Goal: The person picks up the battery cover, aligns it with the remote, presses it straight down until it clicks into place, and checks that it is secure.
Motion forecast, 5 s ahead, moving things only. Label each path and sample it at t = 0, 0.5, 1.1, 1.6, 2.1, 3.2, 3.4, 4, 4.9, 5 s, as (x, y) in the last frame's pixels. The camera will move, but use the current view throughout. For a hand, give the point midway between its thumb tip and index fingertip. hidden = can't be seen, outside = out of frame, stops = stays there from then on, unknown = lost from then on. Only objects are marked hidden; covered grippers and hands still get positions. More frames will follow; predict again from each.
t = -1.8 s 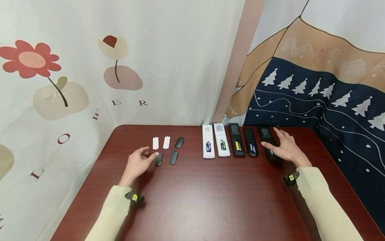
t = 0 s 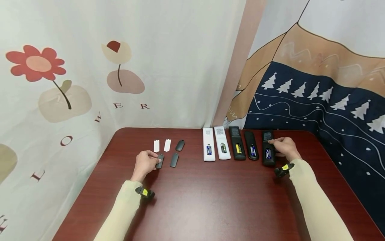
long rectangular black remote: (268, 149) (268, 147) (262, 147) (251, 148) (239, 148) (221, 152) stops
rectangular black battery cover: (160, 161) (161, 161) (165, 158) (175, 157) (187, 153) (209, 158) (213, 159) (218, 163) stops
left hand: (153, 159) (156, 156) (160, 153) (170, 151) (181, 148) (203, 153) (206, 154) (213, 160) (215, 164) (215, 163)
right hand: (267, 142) (267, 138) (261, 138) (250, 139) (238, 139) (218, 143) stops

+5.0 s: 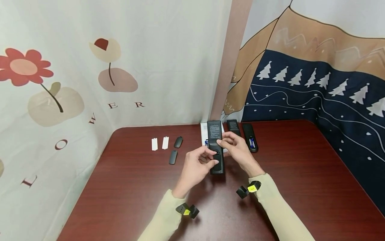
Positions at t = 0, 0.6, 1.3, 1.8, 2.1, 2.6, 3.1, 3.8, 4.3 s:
long rectangular black remote: (215, 147) (217, 147) (215, 148) (215, 150) (216, 150) (216, 151) (216, 152) (211, 170) (208, 181)
rectangular black battery cover: (216, 160) (217, 160) (216, 162) (216, 163) (216, 164) (217, 165) (216, 166) (212, 183) (209, 195)
left hand: (212, 158) (209, 152) (208, 154) (208, 154) (208, 155) (208, 154) (208, 159) (203, 174) (200, 183)
right hand: (213, 138) (214, 138) (213, 140) (213, 141) (213, 140) (214, 141) (213, 143) (208, 161) (205, 171)

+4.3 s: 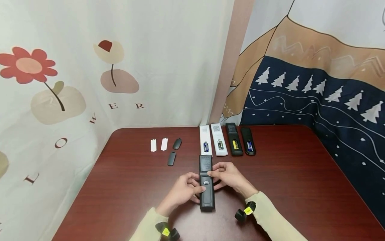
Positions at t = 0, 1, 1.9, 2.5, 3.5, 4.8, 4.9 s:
long rectangular black remote: (206, 183) (206, 192) stops
rectangular black battery cover: (207, 196) (206, 205) stops
left hand: (199, 184) (197, 195) (197, 195) (191, 184) (162, 146) (148, 141) (147, 141)
right hand: (204, 173) (203, 183) (205, 185) (206, 174) (207, 144) (197, 139) (198, 140)

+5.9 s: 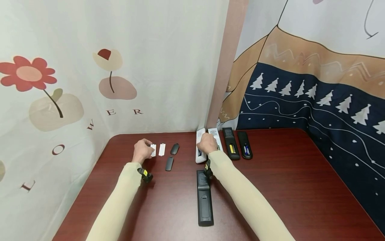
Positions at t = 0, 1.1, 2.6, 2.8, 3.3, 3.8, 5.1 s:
white remote with blue batteries: (201, 146) (205, 140) (211, 149) (210, 150) (209, 152) stops
white battery cover: (153, 150) (158, 146) (195, 155) (197, 157) (201, 160) (205, 164) (207, 166)
left hand: (147, 147) (152, 143) (191, 151) (193, 153) (196, 157) (200, 161) (200, 160)
right hand: (195, 145) (202, 135) (210, 142) (209, 144) (207, 145) stops

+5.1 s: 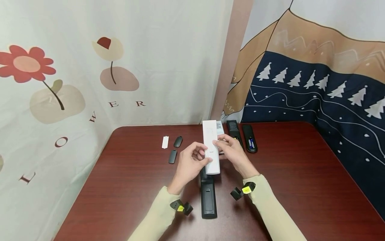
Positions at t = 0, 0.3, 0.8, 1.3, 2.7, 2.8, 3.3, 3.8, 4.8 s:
white remote with blue batteries: (211, 147) (210, 147) (208, 149) (209, 148) (211, 149) (212, 149) (214, 155) (222, 163) (232, 183)
white battery cover: (212, 161) (211, 162) (209, 163) (210, 162) (213, 162) (213, 163) (217, 168) (224, 176) (234, 196)
left hand: (204, 154) (202, 152) (202, 152) (202, 152) (204, 152) (204, 152) (208, 160) (214, 166) (224, 189)
right hand: (209, 141) (208, 141) (206, 142) (207, 141) (209, 142) (209, 142) (213, 148) (219, 155) (229, 175)

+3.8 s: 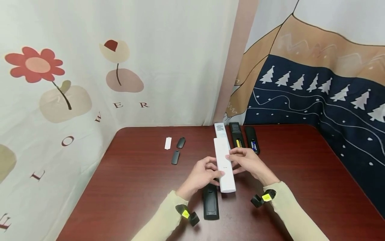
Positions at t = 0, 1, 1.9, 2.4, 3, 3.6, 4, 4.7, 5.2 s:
white remote with blue batteries: (224, 165) (235, 185) (235, 189) stops
white battery cover: (226, 177) (236, 198) (237, 201) stops
left hand: (217, 167) (227, 190) (227, 193) (225, 187) (207, 151) (184, 134) (180, 136) (178, 141) (180, 140)
right hand: (222, 156) (232, 177) (233, 182) (234, 179) (244, 147) (245, 134) (245, 133) (247, 138) (249, 136)

